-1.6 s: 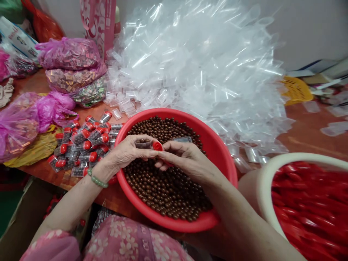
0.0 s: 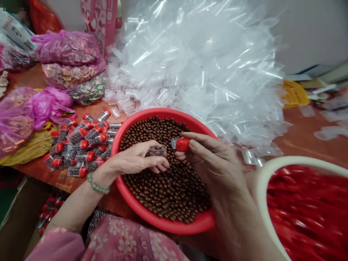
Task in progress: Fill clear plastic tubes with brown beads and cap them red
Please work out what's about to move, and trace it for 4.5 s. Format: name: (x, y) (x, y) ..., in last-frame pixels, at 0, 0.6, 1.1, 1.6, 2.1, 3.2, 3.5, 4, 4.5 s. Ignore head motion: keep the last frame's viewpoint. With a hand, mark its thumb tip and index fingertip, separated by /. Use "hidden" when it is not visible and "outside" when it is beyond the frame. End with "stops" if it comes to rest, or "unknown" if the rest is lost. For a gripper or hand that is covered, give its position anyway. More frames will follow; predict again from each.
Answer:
clear plastic tube: (157, 152) (160, 156) (153, 156) (152, 153) (154, 149) (165, 158) (164, 160) (160, 159) (158, 157)
red plastic cap: (183, 145) (189, 145) (168, 149) (164, 148) (175, 147) (178, 148) (169, 148) (166, 147) (166, 148)
left hand: (171, 158)/(164, 156) (168, 166)/(170, 161) (164, 164)/(163, 163) (159, 160)/(158, 160) (158, 157)/(161, 153) (178, 173)/(180, 166) (172, 176)/(177, 165) (168, 169)/(170, 164) (165, 167)/(169, 164)
right hand: (187, 142)/(184, 134) (189, 144)/(189, 138) (167, 150)/(168, 145) (163, 153)/(163, 148) (173, 151)/(172, 145) (180, 150)/(183, 145) (171, 149)/(173, 146) (167, 149)/(167, 145) (163, 152)/(166, 150)

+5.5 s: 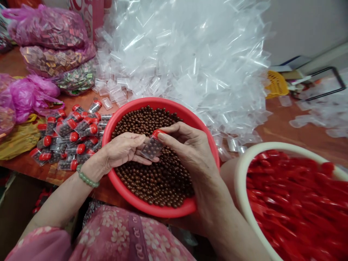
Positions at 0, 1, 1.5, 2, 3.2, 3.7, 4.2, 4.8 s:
clear plastic tube: (152, 148) (156, 146) (154, 148) (152, 143) (144, 141) (147, 140) (146, 142) (139, 140)
red plastic cap: (158, 134) (161, 133) (178, 123) hidden hidden (176, 132) (165, 122) (141, 132)
left hand: (152, 137)/(158, 147) (158, 158)/(167, 146) (161, 151)/(165, 147) (157, 146)/(161, 143) (156, 151)/(155, 145) (156, 151)/(157, 143) (159, 152)/(159, 147) (158, 148)/(160, 142)
right hand: (157, 135)/(160, 134) (160, 134)/(163, 134) (177, 122)/(177, 119) (150, 158)/(149, 162) (152, 142)/(143, 136) (185, 111)/(168, 124) (161, 123)/(165, 116) (144, 133)/(142, 126)

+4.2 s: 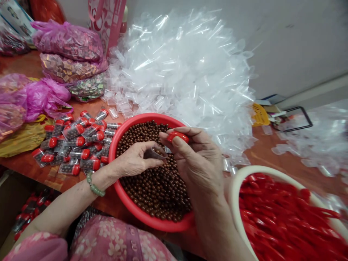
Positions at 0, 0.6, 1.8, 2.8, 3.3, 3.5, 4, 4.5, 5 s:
clear plastic tube: (155, 154) (148, 151) (145, 149) (144, 151) (141, 160) (134, 160) hidden hidden hidden
red plastic cap: (177, 138) (152, 144) (148, 139) (146, 141) (141, 149) (134, 150) hidden hidden hidden
clear plastic tube: (168, 149) (168, 149) (168, 149) (168, 149) (168, 149) (168, 149) (174, 148) (168, 155) (167, 157)
left hand: (167, 165)/(167, 159) (168, 160)/(168, 155) (161, 148)/(153, 155) (161, 141)/(155, 152) (141, 141)/(143, 153) (135, 141)/(135, 149) (96, 114)/(92, 114) (165, 162)/(173, 153) (170, 168)/(164, 151)
right hand: (173, 138)/(177, 133) (155, 145)/(154, 139) (141, 155)/(148, 134) (136, 157)/(142, 135) (132, 161)/(136, 141) (130, 160)/(130, 139) (173, 152)/(173, 141) (167, 164)/(167, 152) (168, 160)/(170, 146)

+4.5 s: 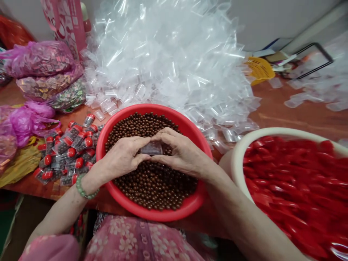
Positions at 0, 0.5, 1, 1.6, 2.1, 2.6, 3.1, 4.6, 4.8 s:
clear plastic tube: (152, 149) (149, 151) (144, 150) (138, 149) (137, 150) (134, 148) (132, 147) (143, 151) (142, 152)
left hand: (149, 156)/(156, 145) (154, 161)/(148, 145) (130, 148)/(134, 137) (131, 155)/(137, 134) (144, 161)/(147, 145) (139, 154)/(145, 143) (140, 154)/(140, 149) (150, 157)/(146, 147) (150, 158)/(146, 148)
right hand: (151, 157)/(150, 145) (147, 155)/(150, 139) (153, 151)/(148, 154) (141, 158)/(132, 144) (142, 160)/(132, 149) (138, 155)/(131, 147) (142, 152)/(144, 154) (250, 176)/(256, 156) (248, 175)/(251, 160)

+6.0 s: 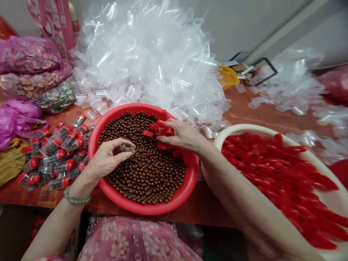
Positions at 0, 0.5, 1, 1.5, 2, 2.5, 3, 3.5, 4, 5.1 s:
clear plastic tube: (126, 148) (123, 147) (123, 152) (114, 147) (119, 152) (121, 154) (118, 156) (117, 153) hidden hidden
handful of red caps: (163, 133) (159, 142) stops
red plastic cap: hidden (169, 126) (141, 154) (131, 150) (134, 147) (123, 148) (119, 149) (115, 147) (114, 150) hidden
left hand: (135, 153)/(136, 148) (134, 151)/(133, 146) (138, 152)/(133, 155) (128, 143)/(125, 151) (133, 148)/(132, 153) (140, 161)/(132, 163) (136, 163)/(132, 162) (135, 159)/(129, 160) (132, 157)/(125, 161) (111, 119)/(103, 99)
right hand: (157, 137)/(159, 136) (156, 130)/(153, 128) (135, 161)/(138, 162) (139, 156)/(132, 150) (132, 150)/(132, 146) (123, 150)/(124, 145) (118, 162)/(119, 149) (115, 165)/(111, 141) (112, 169)/(107, 143) (128, 103)/(134, 90)

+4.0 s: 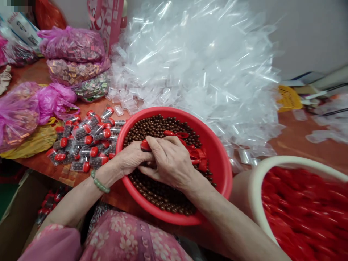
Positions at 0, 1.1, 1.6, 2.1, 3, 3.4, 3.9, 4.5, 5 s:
handful of clear plastic tubes: hidden hidden (156, 93) (186, 82) (173, 140) (174, 134) (175, 134) (171, 133) (171, 133)
left hand: (167, 157)/(155, 159) (139, 115)/(135, 93) (157, 103)/(158, 85) (183, 99)/(188, 66) (170, 149)/(165, 146) (163, 133)/(166, 133) (171, 137)/(170, 128) (117, 113)/(113, 107) (130, 106)/(131, 99)
right hand: (139, 163)/(140, 137) (164, 102)/(171, 90) (155, 99)/(162, 83) (181, 93)/(192, 62) (175, 136)/(164, 132) (185, 142)/(176, 131) (184, 140)/(182, 145) (188, 114)/(185, 115) (161, 102)/(160, 101)

